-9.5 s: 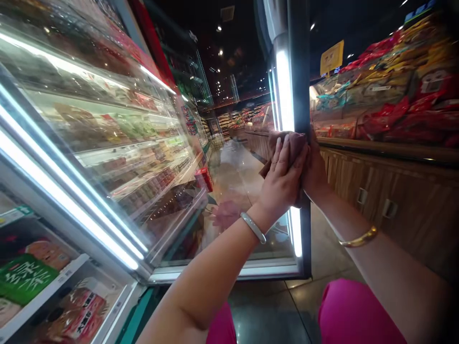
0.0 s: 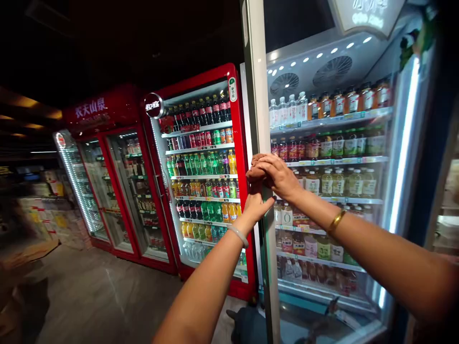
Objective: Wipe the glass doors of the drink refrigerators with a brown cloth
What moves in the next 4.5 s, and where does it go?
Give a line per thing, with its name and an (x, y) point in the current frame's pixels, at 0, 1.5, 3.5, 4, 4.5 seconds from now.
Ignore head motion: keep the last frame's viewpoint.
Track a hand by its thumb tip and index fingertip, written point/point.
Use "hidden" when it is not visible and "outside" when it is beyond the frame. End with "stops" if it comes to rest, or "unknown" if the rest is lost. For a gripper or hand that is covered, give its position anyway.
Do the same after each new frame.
brown cloth: (257, 173) (236, 164) hidden hidden hidden
silver-framed glass refrigerator door: (326, 186) (268, 187) (280, 163) stops
left hand: (275, 195)/(267, 181) (239, 183)/(243, 176) (227, 169)/(242, 144) unknown
right hand: (264, 176)/(254, 167) (233, 169)/(239, 165) unknown

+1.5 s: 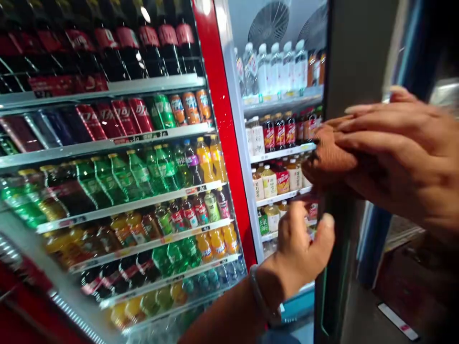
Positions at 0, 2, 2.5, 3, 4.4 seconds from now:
brown cloth: (331, 159) hidden hidden hidden (261, 114)
silver-framed glass refrigerator door: (362, 201) outside outside outside (318, 142)

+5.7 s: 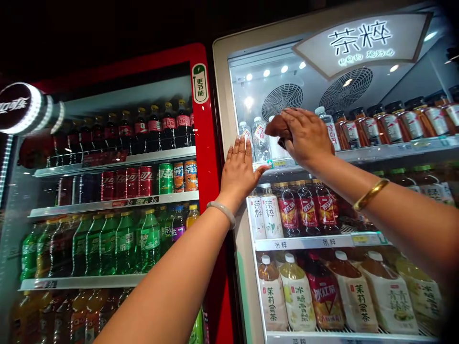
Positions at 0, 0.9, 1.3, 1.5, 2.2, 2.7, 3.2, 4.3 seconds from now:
brown cloth: (281, 129) (308, 130) (296, 144) (310, 160) (292, 168) (311, 163) (348, 152) hidden
left hand: (270, 164)/(249, 140) (268, 162)/(248, 140) (252, 161)/(247, 141) (254, 163)/(247, 141) (255, 162)/(249, 139) (257, 160)/(247, 139) (274, 158)/(258, 141) (323, 152)/(312, 130)
right hand: (277, 140)/(274, 118) (284, 136)/(280, 124) (270, 147)/(263, 138) (281, 154)/(278, 139) (275, 180)/(260, 170) (298, 177)/(281, 169) (326, 162)/(311, 151) unknown

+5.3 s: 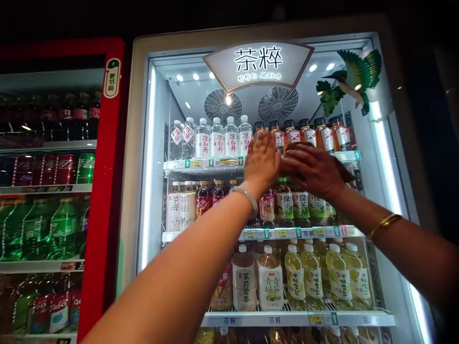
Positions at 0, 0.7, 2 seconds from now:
brown cloth: (312, 167) (348, 150) (359, 200)
left hand: (274, 153)/(274, 132) (279, 162)/(280, 140) (291, 195)/(291, 171)
right hand: (285, 170)/(280, 158) (320, 148)/(326, 132) (331, 198)/(326, 186)

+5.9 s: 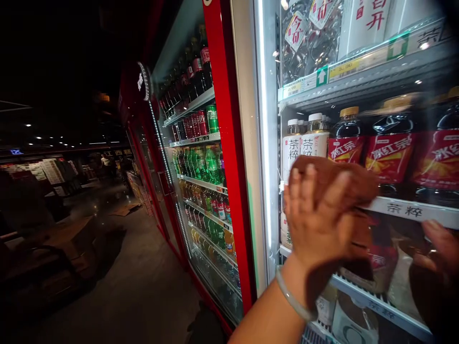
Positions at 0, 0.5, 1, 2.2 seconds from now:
brown cloth: (336, 189) (330, 207) (306, 211) (349, 276)
left hand: (349, 217)/(346, 184) (336, 228)/(339, 202) (314, 225)/(314, 202) (352, 284)/(360, 261)

